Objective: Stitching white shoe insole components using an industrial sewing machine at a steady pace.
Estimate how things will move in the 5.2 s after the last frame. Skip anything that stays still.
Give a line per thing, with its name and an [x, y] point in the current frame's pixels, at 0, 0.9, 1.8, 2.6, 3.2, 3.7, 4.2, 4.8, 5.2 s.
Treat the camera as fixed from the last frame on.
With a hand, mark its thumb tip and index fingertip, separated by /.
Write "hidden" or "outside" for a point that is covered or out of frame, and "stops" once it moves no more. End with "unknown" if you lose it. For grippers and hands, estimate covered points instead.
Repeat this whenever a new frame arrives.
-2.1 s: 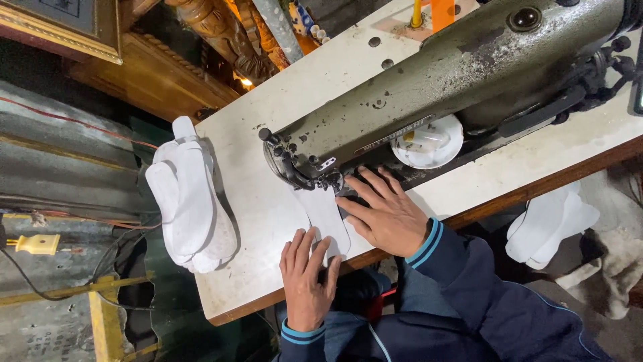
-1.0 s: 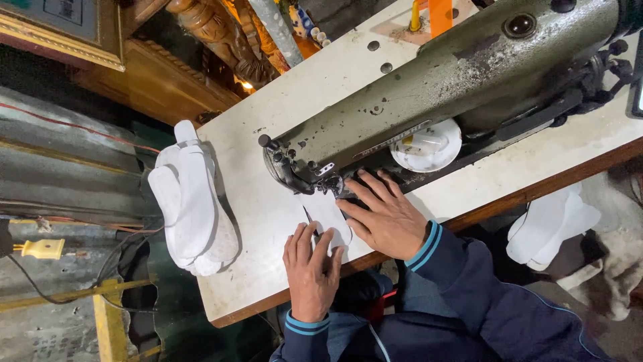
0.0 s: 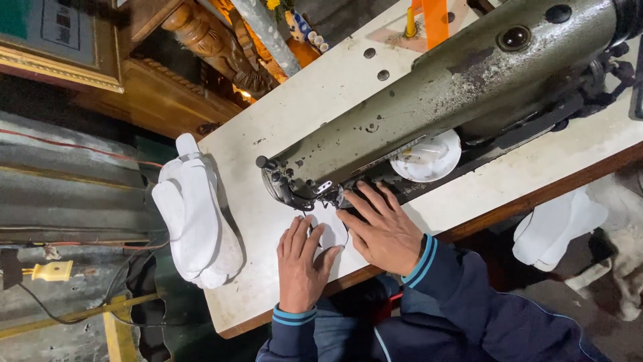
white shoe insole: [325, 215] [326, 216] [324, 212] [323, 212] [321, 211] [281, 149] [271, 156] [266, 197] [279, 217]
left hand: [339, 249]/[323, 227] [339, 240]/[320, 219] [336, 233]/[311, 201] [323, 228]/[302, 196] [310, 213]/[300, 188] [301, 208]/[294, 184] [302, 209]/[292, 188] [304, 228]/[288, 210] [302, 238]/[286, 223]

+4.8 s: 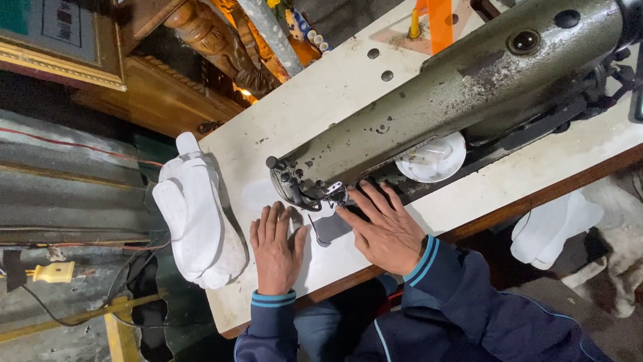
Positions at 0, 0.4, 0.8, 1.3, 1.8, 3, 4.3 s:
white shoe insole: [269, 197] [282, 218] [286, 223] [295, 230] [313, 250] [339, 244] [337, 233]
left hand: [306, 228]/[290, 211] [305, 239]/[289, 223] [312, 250]/[298, 239] [302, 253]/[282, 237] [308, 264]/[294, 249] [366, 291]/[340, 254] [363, 274]/[337, 239]
right hand: [359, 230]/[340, 211] [358, 229]/[339, 206] [356, 229]/[338, 206] [349, 230]/[338, 205] [344, 230]/[337, 206] [351, 229]/[337, 205] [359, 227]/[344, 210]

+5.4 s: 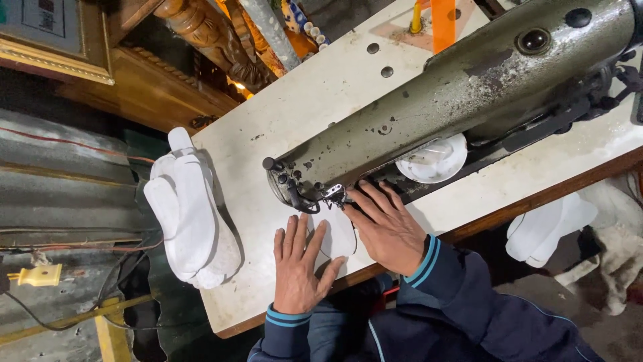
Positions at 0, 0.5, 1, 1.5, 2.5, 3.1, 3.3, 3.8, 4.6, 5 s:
white shoe insole: [334, 221] [332, 218] [328, 219] [325, 218] [320, 210] [260, 167] [264, 187] [283, 217] [299, 226] [310, 238]
left hand: [342, 259]/[323, 224] [334, 251]/[318, 215] [331, 245]/[314, 211] [327, 237]/[309, 205] [323, 223]/[301, 194] [317, 228]/[296, 204] [319, 230]/[298, 208] [328, 249]/[309, 225] [337, 259]/[318, 234] [317, 269]/[299, 253]
right hand: [356, 226]/[345, 209] [355, 227]/[346, 210] [355, 228]/[345, 213] [353, 231]/[344, 217] [344, 238]/[341, 214] stops

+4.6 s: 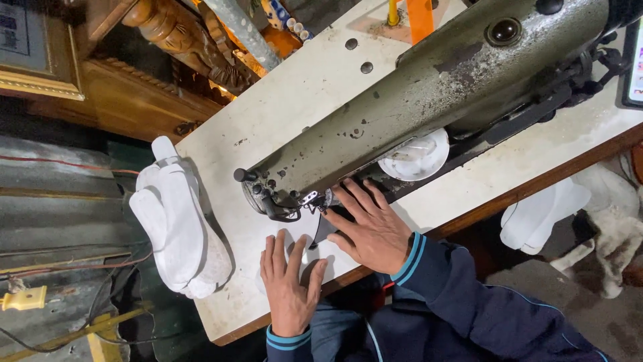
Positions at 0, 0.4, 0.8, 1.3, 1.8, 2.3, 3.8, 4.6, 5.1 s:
white shoe insole: [284, 231] [297, 243] [311, 250] [326, 250] [317, 245] [316, 239] [319, 226] stops
left hand: [325, 263]/[304, 238] [306, 274]/[287, 258] [323, 292]/[305, 278] [351, 301]/[332, 279] [335, 296]/[320, 273] [332, 289]/[317, 268] [340, 264]/[323, 249] [333, 254]/[317, 237] [328, 247]/[312, 230]
right hand: [329, 239]/[326, 210] [331, 238]/[327, 210] [332, 235]/[326, 210] [339, 228]/[328, 208] stops

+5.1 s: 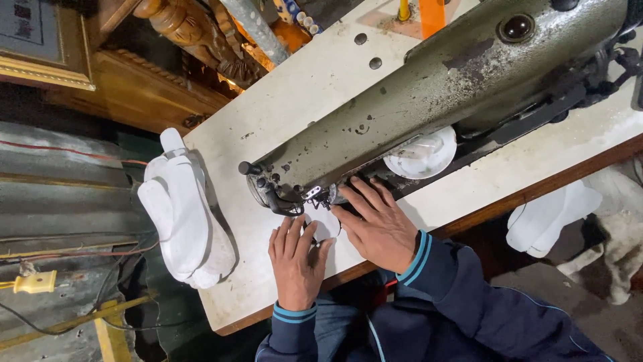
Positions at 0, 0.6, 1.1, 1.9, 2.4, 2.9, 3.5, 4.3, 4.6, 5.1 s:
white shoe insole: [320, 217] [317, 215] [316, 212] [264, 145] [257, 170] [276, 210] [287, 230] [324, 241] [323, 235] [321, 227]
left hand: [330, 241]/[315, 224] [323, 232]/[309, 216] [323, 224]/[307, 210] [318, 211]/[297, 187] [320, 210]/[294, 194] [320, 226]/[301, 213] [311, 261]/[286, 246] [358, 291]/[341, 267] [356, 286]/[342, 263] [356, 279]/[340, 254]

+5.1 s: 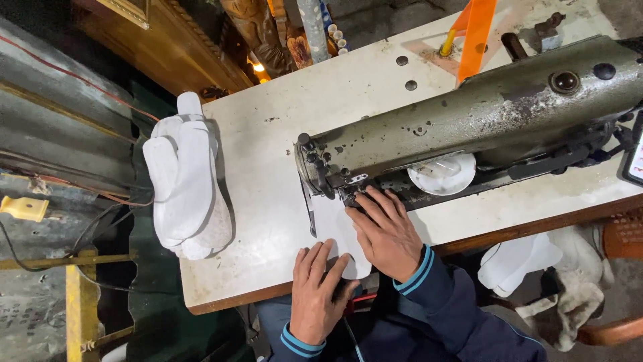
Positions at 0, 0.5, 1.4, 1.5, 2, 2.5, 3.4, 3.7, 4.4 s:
white shoe insole: [334, 223] [332, 218] [331, 210] [331, 210] [331, 209] [331, 208] [328, 203] [310, 124] [310, 121]
left hand: [356, 280]/[347, 253] [348, 272]/[342, 246] [339, 254]/[334, 232] [338, 252]/[333, 229] [336, 244]/[322, 217] [334, 235]/[318, 208] [329, 216]/[313, 193] [327, 213]/[315, 197] [316, 201]/[311, 185]

